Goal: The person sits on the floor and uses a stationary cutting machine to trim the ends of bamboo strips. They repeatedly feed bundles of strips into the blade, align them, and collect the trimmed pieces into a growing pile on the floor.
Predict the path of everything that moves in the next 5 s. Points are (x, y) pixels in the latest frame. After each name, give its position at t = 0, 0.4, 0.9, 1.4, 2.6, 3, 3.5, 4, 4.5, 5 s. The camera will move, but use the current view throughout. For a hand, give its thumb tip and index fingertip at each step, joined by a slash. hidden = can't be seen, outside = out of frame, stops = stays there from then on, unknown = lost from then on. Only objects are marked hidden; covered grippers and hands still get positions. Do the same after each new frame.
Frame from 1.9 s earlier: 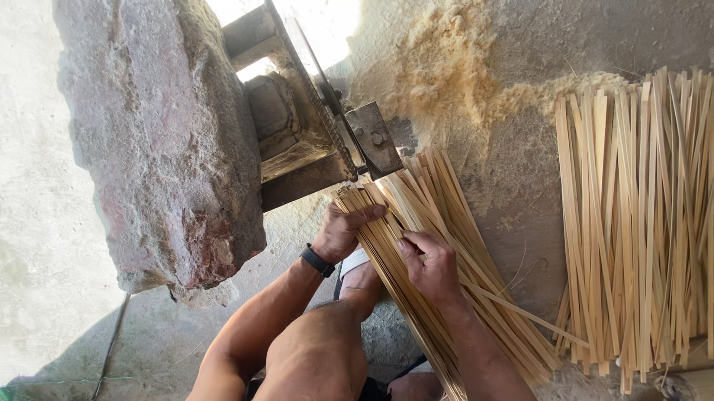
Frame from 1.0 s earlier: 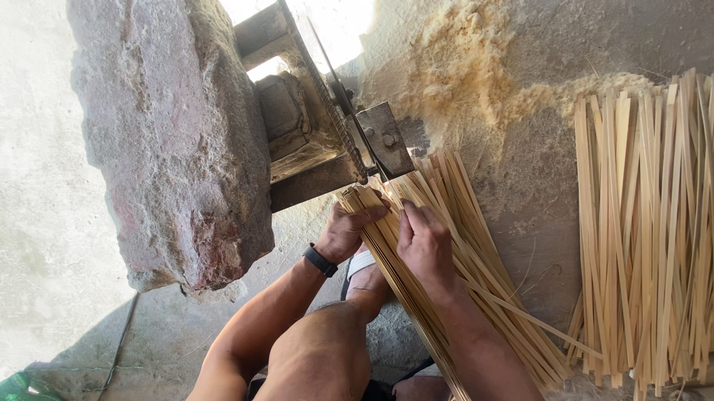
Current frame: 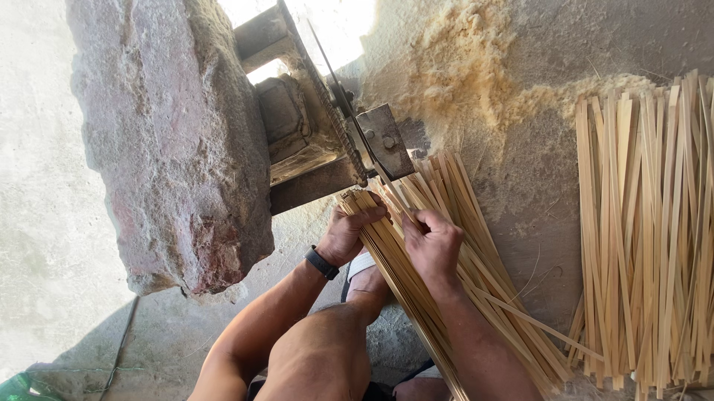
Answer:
left hand: (378, 211)/(380, 201) (380, 214)/(382, 206) (384, 210)/(388, 205) (380, 209)/(383, 207) (385, 210)/(388, 204) (381, 217)/(387, 201) (386, 215)/(393, 207) (381, 211)/(383, 206) stops
right hand: (406, 212)/(411, 218) (397, 206)/(403, 210) (414, 238)/(416, 226) (403, 211)/(408, 203) (416, 240)/(426, 224) (395, 205)/(397, 197) (409, 245)/(409, 240) (395, 201)/(397, 202) (412, 238)/(417, 226) (412, 215)/(415, 205)

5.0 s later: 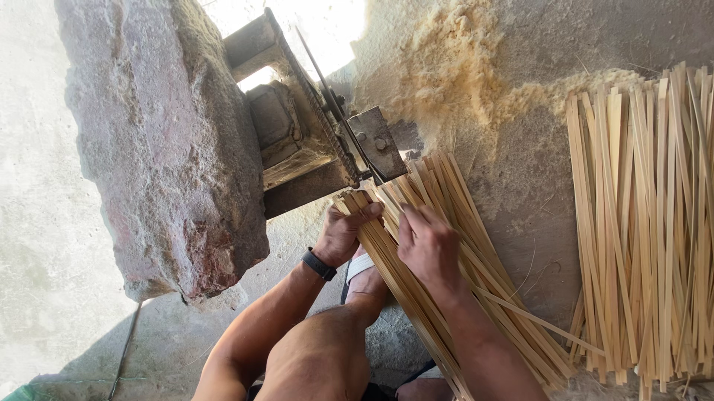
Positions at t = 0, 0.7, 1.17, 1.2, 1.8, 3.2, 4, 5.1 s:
right hand: (404, 214)/(407, 204) (401, 213)/(403, 203) (410, 242)/(411, 229) (410, 240)/(412, 227) (407, 223)/(412, 212) (389, 206)/(392, 196) (409, 245)/(409, 230) (407, 222)/(408, 213)

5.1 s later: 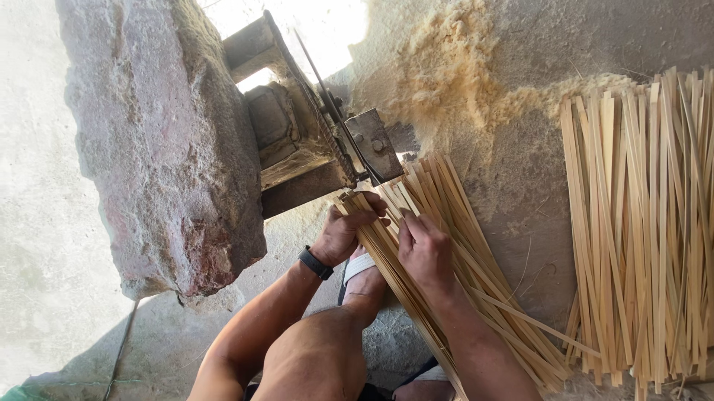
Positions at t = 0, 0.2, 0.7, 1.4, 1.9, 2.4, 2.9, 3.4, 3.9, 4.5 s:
right hand: (403, 222)/(405, 214) (384, 206)/(387, 199) (403, 234)/(404, 223) (401, 250)/(404, 237) (403, 218)/(402, 211) (404, 244)/(414, 224) (385, 206)/(388, 204) (403, 246)/(405, 230) (404, 227)/(407, 214) (410, 240)/(420, 221)

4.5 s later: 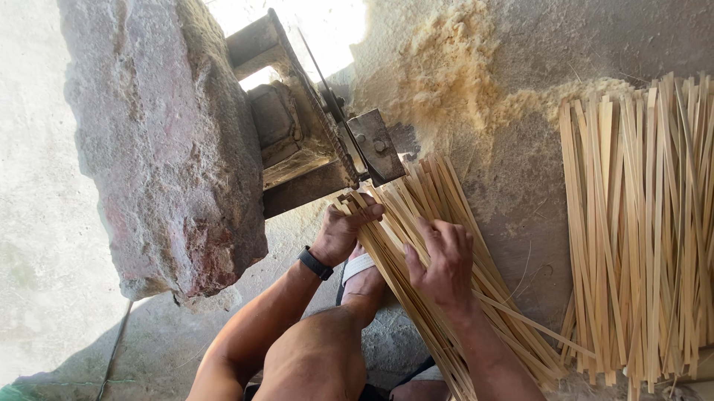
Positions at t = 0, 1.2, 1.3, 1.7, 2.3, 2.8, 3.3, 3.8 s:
right hand: (410, 240)/(421, 221) (388, 207)/(390, 196) (388, 208)/(390, 198) (408, 250)/(408, 241) (399, 214)/(404, 205) (389, 209)/(390, 202) (393, 213)/(394, 203) (405, 248)/(411, 231)

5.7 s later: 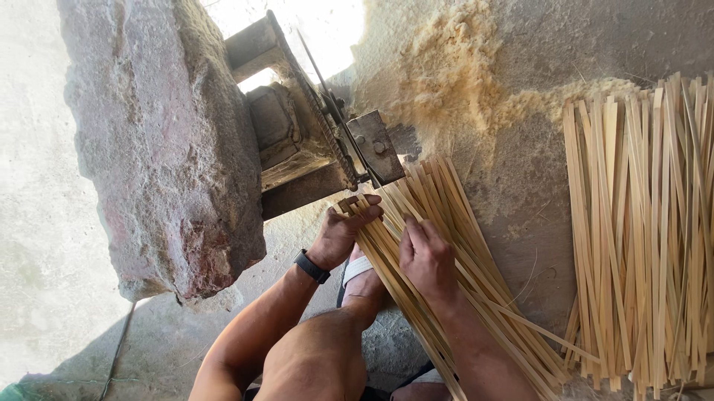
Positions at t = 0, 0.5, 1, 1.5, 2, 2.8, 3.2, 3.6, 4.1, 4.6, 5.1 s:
left hand: (373, 212)/(377, 201) (377, 213)/(378, 213) (374, 213)/(378, 207) (376, 220)/(380, 206) (378, 215)/(378, 216) (381, 215)/(383, 210) (369, 221)/(373, 208) (369, 227)/(371, 216) (369, 212)/(370, 207) (374, 224)/(379, 203) (380, 219)/(383, 211)
right hand: (405, 230)/(407, 214) (411, 241)/(418, 223) (381, 204)/(385, 198) (403, 230)/(405, 218) (409, 249)/(418, 230) (404, 246)/(410, 231) (410, 238)/(413, 219) (409, 235)/(410, 221) (400, 220)/(403, 208) (395, 218)/(397, 208) (398, 251)/(403, 235)

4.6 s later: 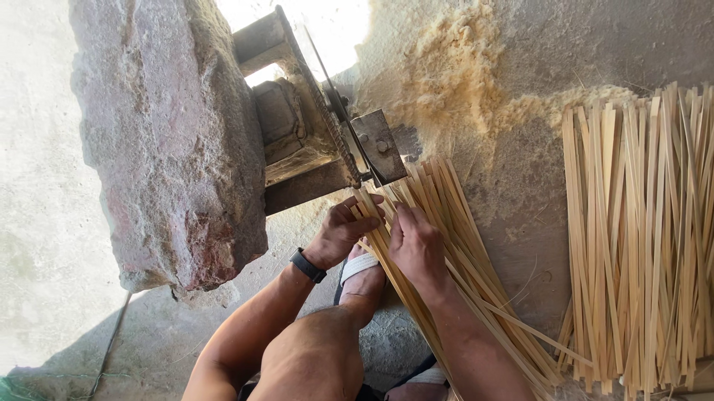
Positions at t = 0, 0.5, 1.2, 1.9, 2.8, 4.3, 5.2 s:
left hand: (375, 221)/(380, 201) (380, 217)/(383, 209) (377, 214)/(381, 202) (370, 214)/(382, 206) (351, 211)/(366, 204) (374, 228)/(378, 222) (378, 215)/(384, 208)
right hand: (395, 216)/(398, 207) (399, 249)/(403, 233) (391, 210)/(392, 210) (390, 207)/(396, 203) (400, 223)/(402, 212) (397, 229)/(400, 212) (401, 244)/(407, 229)

